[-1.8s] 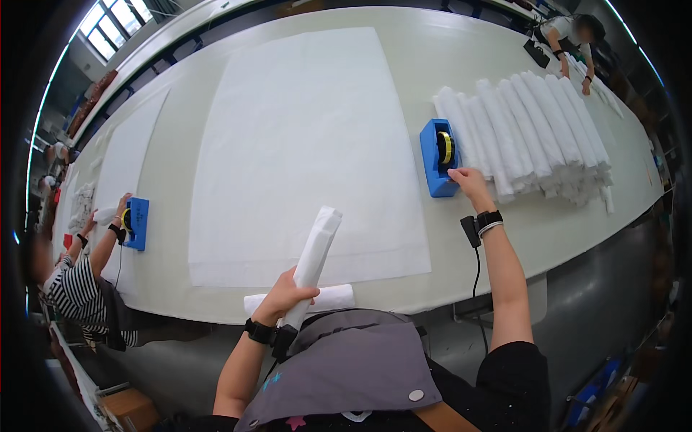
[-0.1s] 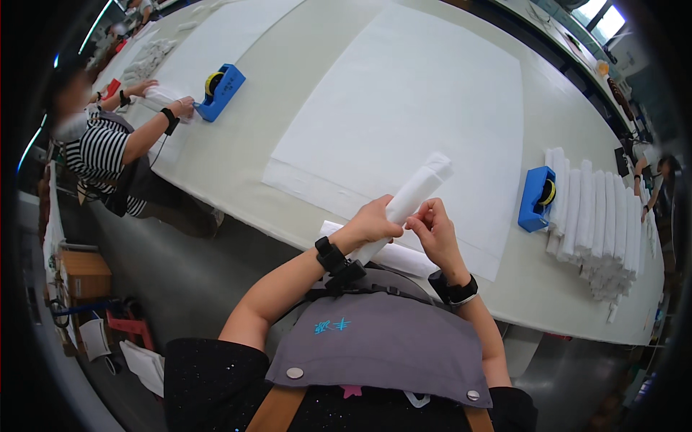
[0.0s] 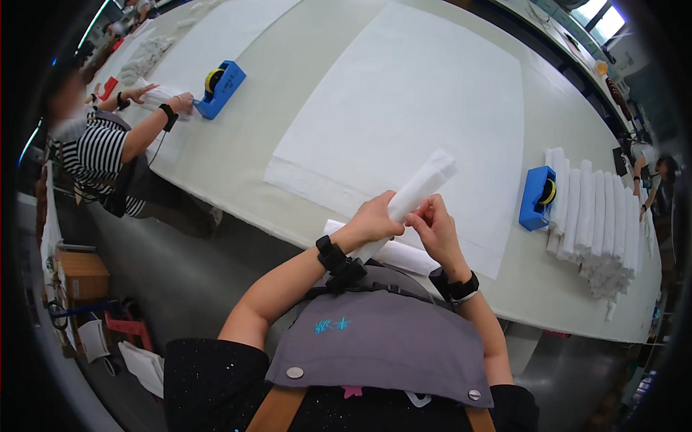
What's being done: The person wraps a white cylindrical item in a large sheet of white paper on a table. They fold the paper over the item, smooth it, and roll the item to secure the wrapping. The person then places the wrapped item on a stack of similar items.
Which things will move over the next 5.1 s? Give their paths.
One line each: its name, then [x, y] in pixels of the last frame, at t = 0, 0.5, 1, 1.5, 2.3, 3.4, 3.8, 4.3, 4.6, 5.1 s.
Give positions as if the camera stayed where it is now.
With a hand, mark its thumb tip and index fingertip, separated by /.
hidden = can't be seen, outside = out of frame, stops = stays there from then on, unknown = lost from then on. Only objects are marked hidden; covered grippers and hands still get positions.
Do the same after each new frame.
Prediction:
rolled white sheet: [405, 202] [400, 198] [413, 234] [390, 274] [597, 213] hidden hidden hidden hidden hidden
left hand: [402, 229]/[401, 208] [400, 227]/[401, 208] [402, 262]/[412, 242] [340, 244]/[355, 238] [391, 226]/[393, 215] [324, 215]/[326, 207] [380, 208]/[385, 194] [390, 199]/[387, 195] [381, 209]/[386, 201] [390, 186]/[388, 184]
right hand: [410, 216]/[421, 211] [401, 215]/[427, 214] [418, 243]/[415, 212] [415, 321]/[416, 294] [581, 239]/[603, 235] [401, 199]/[403, 187] [406, 174]/[412, 174] [404, 191]/[407, 186] [407, 205]/[412, 194] [419, 212]/[420, 199]

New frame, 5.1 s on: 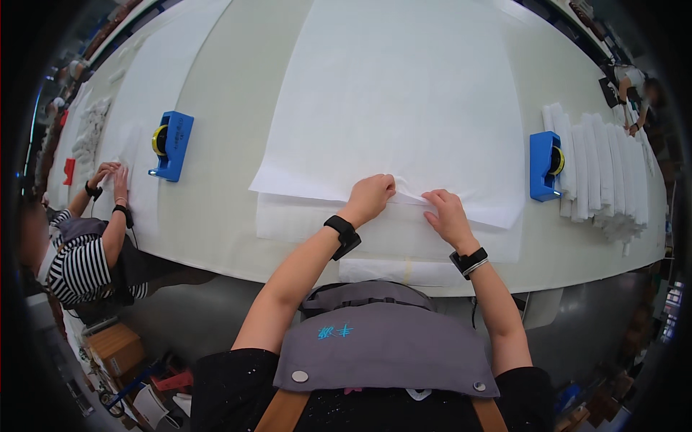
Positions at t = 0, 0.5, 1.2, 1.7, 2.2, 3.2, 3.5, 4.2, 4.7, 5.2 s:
large thin white sheet: [398, 103] [403, 98] [406, 78] [411, 49] [405, 45] [395, 89] [395, 117] [390, 201] [399, 187] [398, 176]
left hand: [392, 196]/[388, 194] [311, 187]/[308, 184] [315, 139]/[311, 122] [339, 81]/[328, 75] [330, 69]/[322, 61] [292, 138]/[293, 126] [283, 179]/[286, 163] [283, 206]/[281, 196] [298, 186]/[286, 182] [239, 182]/[251, 185]
right hand: [428, 215]/[427, 201] [500, 210]/[500, 206] [500, 169]/[504, 164] [506, 115]/[507, 108] [496, 95]/[497, 89] [488, 171]/[492, 165] [491, 201]/[492, 191] [497, 235]/[498, 232] [447, 206]/[464, 179] [358, 215]/[380, 163]

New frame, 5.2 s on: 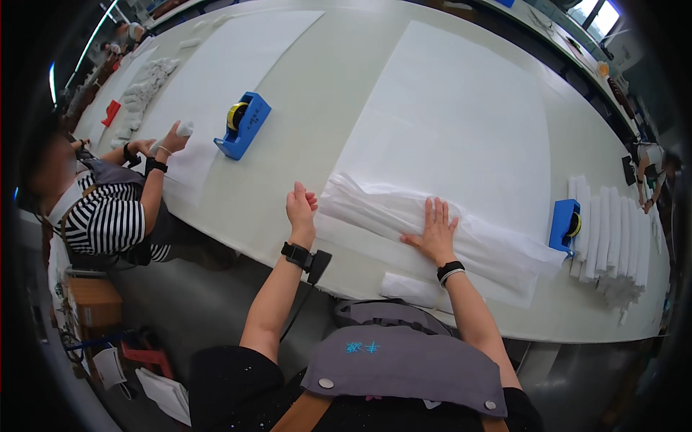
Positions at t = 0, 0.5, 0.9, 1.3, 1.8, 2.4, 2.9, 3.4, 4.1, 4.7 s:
large thin white sheet: [438, 216] [431, 221] [433, 220] [433, 212] [480, 226] [475, 231] [474, 230] [468, 244] [454, 230] [464, 237]
left hand: [303, 180]/[310, 188] [354, 198]/[353, 195] [368, 202]/[367, 198] [383, 201]/[377, 191] [459, 250]/[463, 243] [452, 257]/[468, 244] [447, 259]/[470, 247] [457, 266]/[470, 251] [445, 258]/[451, 238] [431, 279]/[438, 242]
right hand: [401, 240]/[430, 199] [402, 236]/[431, 197] [411, 214]/[430, 194] [410, 198]/[420, 185] [530, 246]/[530, 242] [469, 139]/[472, 149] [501, 171]/[505, 170] [435, 159]/[436, 143] [444, 250]/[445, 219] [430, 267]/[436, 240]

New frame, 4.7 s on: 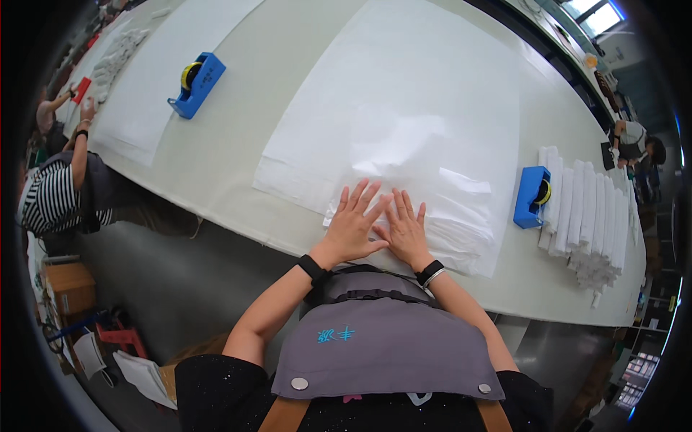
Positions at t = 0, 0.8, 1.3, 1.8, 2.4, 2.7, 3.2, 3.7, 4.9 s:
large thin white sheet: [416, 194] [410, 203] [412, 207] [416, 201] [400, 191] [401, 189] [399, 181] stops
left hand: [378, 239]/[384, 197] [421, 256]/[436, 223] [416, 248]/[425, 218] [418, 247]/[425, 218] [405, 252]/[412, 220] [379, 248]/[395, 215] [432, 172]/[421, 150] [457, 157]/[439, 139] [457, 151]/[447, 147]
right hand: [378, 226]/[385, 197] [443, 229]/[454, 209] [455, 217]/[454, 204] [478, 263]/[473, 261] [404, 228]/[408, 198] [412, 236]/[412, 210] [388, 239]/[392, 214] [373, 243]/[377, 219] [376, 248]/[379, 223]

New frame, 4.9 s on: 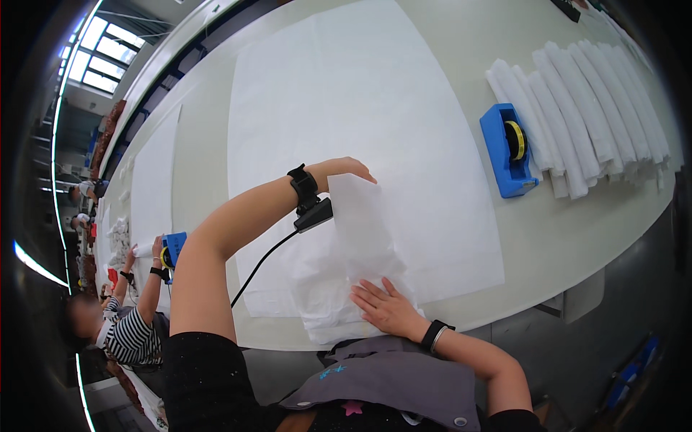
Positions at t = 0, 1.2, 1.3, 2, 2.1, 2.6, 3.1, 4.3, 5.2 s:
left hand: [377, 184]/[373, 180] [392, 149]/[372, 157] [395, 149]/[372, 156] [376, 171]/[390, 161] [380, 168]/[396, 159] [379, 173]/[393, 151] [347, 260]/[342, 231] [386, 164]/[373, 167] [378, 215]/[379, 183]
right hand: [366, 316]/[354, 295] [366, 319]/[356, 297] [367, 319]/[356, 296] [363, 297]/[357, 273] [361, 303]/[357, 277] [360, 312]/[353, 284] [366, 308]/[358, 280] [354, 283]/[344, 252] unknown

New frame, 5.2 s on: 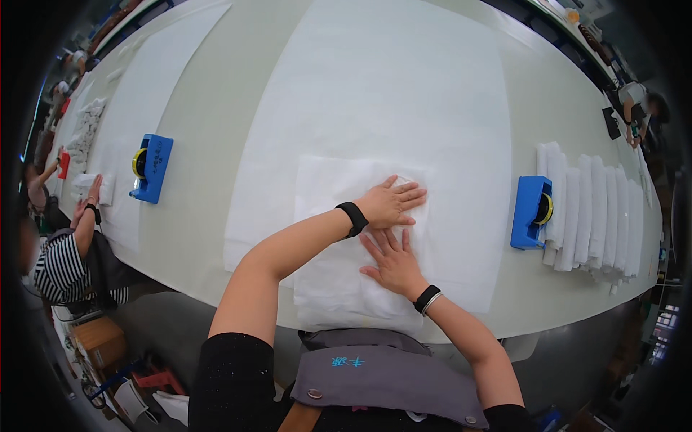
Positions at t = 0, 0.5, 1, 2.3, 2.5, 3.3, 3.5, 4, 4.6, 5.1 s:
left hand: [410, 215]/[423, 186] [421, 194]/[433, 166] [338, 181]/[335, 152] [373, 212]/[370, 186] [354, 199]/[354, 181] [350, 181]/[354, 156] [387, 196]/[399, 174] [406, 184]/[415, 159] [368, 302]/[396, 288] [377, 301]/[398, 281]

